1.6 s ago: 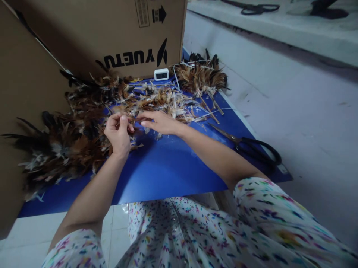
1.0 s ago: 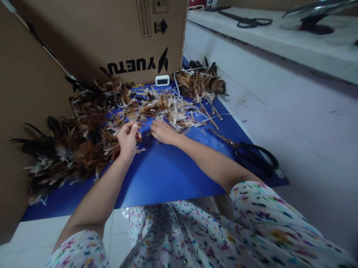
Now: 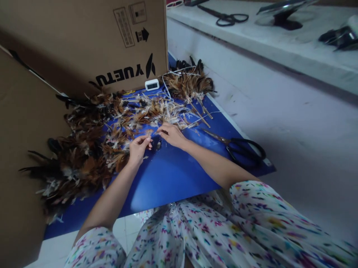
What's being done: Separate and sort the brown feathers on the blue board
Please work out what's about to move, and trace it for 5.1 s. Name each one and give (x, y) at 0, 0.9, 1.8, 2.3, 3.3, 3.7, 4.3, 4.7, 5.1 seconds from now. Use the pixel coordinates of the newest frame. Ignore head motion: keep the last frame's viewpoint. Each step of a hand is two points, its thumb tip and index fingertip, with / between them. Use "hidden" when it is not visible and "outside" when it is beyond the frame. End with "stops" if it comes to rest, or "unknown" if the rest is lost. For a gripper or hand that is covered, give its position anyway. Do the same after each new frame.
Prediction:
small bunch of fluffy brown feathers: (151, 135) (158, 134) (158, 134) (160, 137) (150, 128) (151, 128) (154, 130) (158, 133) (162, 137)
dark brown feather: hidden hidden hidden hidden hidden (172, 109) (175, 102) (173, 103) (168, 112)
left hand: (151, 138)/(150, 138) (157, 137)/(157, 137) (158, 137)/(157, 139) (159, 139)/(158, 141) (152, 134)/(150, 136) (152, 134)/(151, 136) (154, 136)/(153, 136) (155, 137)/(154, 138) (158, 139)/(158, 141)
right hand: (160, 132)/(156, 133) (160, 135)/(161, 138) (156, 135)/(156, 138) (158, 135)/(156, 136) (168, 119)/(169, 119) (170, 114)/(172, 115) (172, 107)/(175, 109) (170, 108)/(174, 112) (165, 117)/(167, 117)

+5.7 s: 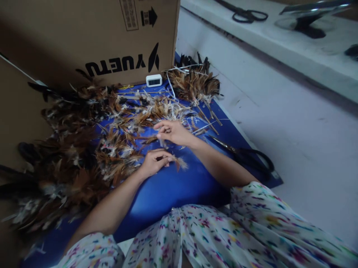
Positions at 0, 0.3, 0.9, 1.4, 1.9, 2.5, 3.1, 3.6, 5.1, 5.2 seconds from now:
small bunch of fluffy brown feathers: (180, 163) (179, 161) (181, 162) (181, 163) (183, 163) (185, 171) stops
slender brown feather: hidden hidden hidden hidden (172, 140) (172, 140) (169, 136) (156, 128) hidden hidden
left hand: (173, 158)/(174, 159) (172, 156)/(173, 159) (173, 158)/(174, 160) (173, 159)/(175, 160) (174, 159)/(175, 159) (175, 164)/(178, 165) stops
right hand: (158, 136)/(155, 130) (168, 131)/(167, 125) (168, 136)/(167, 140) (173, 131)/(171, 131) (183, 140)/(181, 142) (177, 138)/(178, 136) (175, 140)/(175, 140) (166, 137)/(163, 135) (139, 125)/(136, 126) (142, 122)/(137, 125)

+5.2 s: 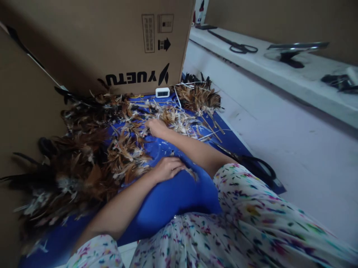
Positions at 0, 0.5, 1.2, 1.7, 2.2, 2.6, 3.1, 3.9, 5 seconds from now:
small bunch of fluffy brown feathers: (192, 173) (192, 174) (193, 174) (192, 174) (189, 162) (168, 138) (168, 140) (168, 139) (172, 141)
left hand: (184, 168)/(186, 169) (184, 168)/(187, 169) (184, 168)/(187, 170) (184, 167)/(187, 170) (182, 160)/(182, 161) (171, 145)/(169, 147) (171, 145)/(168, 146) (172, 146)/(169, 147) (174, 147)/(171, 148)
right hand: (152, 127)/(146, 129) (162, 122)/(160, 122) (163, 122)/(166, 124) (157, 131)/(155, 132) (166, 133)/(166, 134) (175, 134)/(178, 134) (171, 142)/(173, 142) (171, 143)/(172, 144) (170, 145)/(172, 148)

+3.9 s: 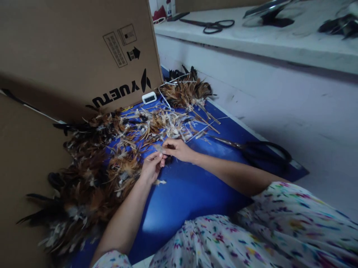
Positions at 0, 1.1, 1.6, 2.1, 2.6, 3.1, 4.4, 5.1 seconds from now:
small bunch of fluffy brown feathers: (159, 147) (164, 148) (165, 144) (165, 145) (167, 147) (162, 147) (150, 142) (155, 144)
left hand: (164, 154)/(163, 155) (166, 154)/(165, 155) (166, 156)/(165, 153) (165, 154)/(166, 156) (165, 155)/(166, 158) (162, 154)/(161, 155) (154, 150)/(153, 150) (157, 151)/(156, 152)
right hand: (162, 151)/(164, 151) (162, 153)/(166, 155) (161, 151)/(164, 152) (161, 152)/(164, 154) (162, 154)/(162, 153) (162, 150)/(162, 147) (165, 146)/(162, 144) (164, 146)/(162, 149)

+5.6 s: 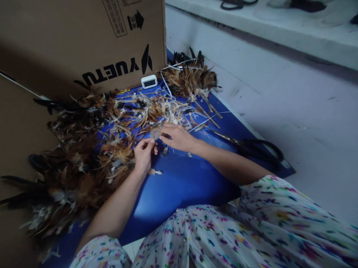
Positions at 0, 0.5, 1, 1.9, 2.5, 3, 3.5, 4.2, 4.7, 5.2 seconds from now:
right hand: (161, 136)/(161, 139) (165, 128)/(164, 129) (159, 140)/(159, 140) (157, 141)/(161, 143) (157, 140)/(160, 142) (168, 131)/(167, 132) (181, 134)/(180, 135) (175, 131)/(171, 130) (176, 128)/(173, 129) (171, 130)/(171, 129)

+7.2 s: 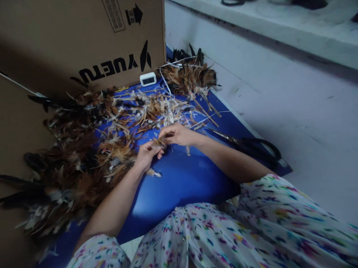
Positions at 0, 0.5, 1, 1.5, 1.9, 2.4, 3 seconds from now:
small bunch of fluffy brown feathers: (159, 144) (160, 143) (161, 141) (157, 133) (155, 132) stops
left hand: (163, 146)/(161, 149) (163, 147)/(162, 149) (162, 146)/(161, 149) (159, 142)/(156, 145) (157, 141)/(154, 144) stops
right hand: (161, 143)/(160, 142) (162, 144)/(160, 143) (161, 144)/(159, 140) (177, 117)/(172, 117) (174, 122)/(171, 124) (174, 128)/(173, 126) (171, 117)/(175, 116)

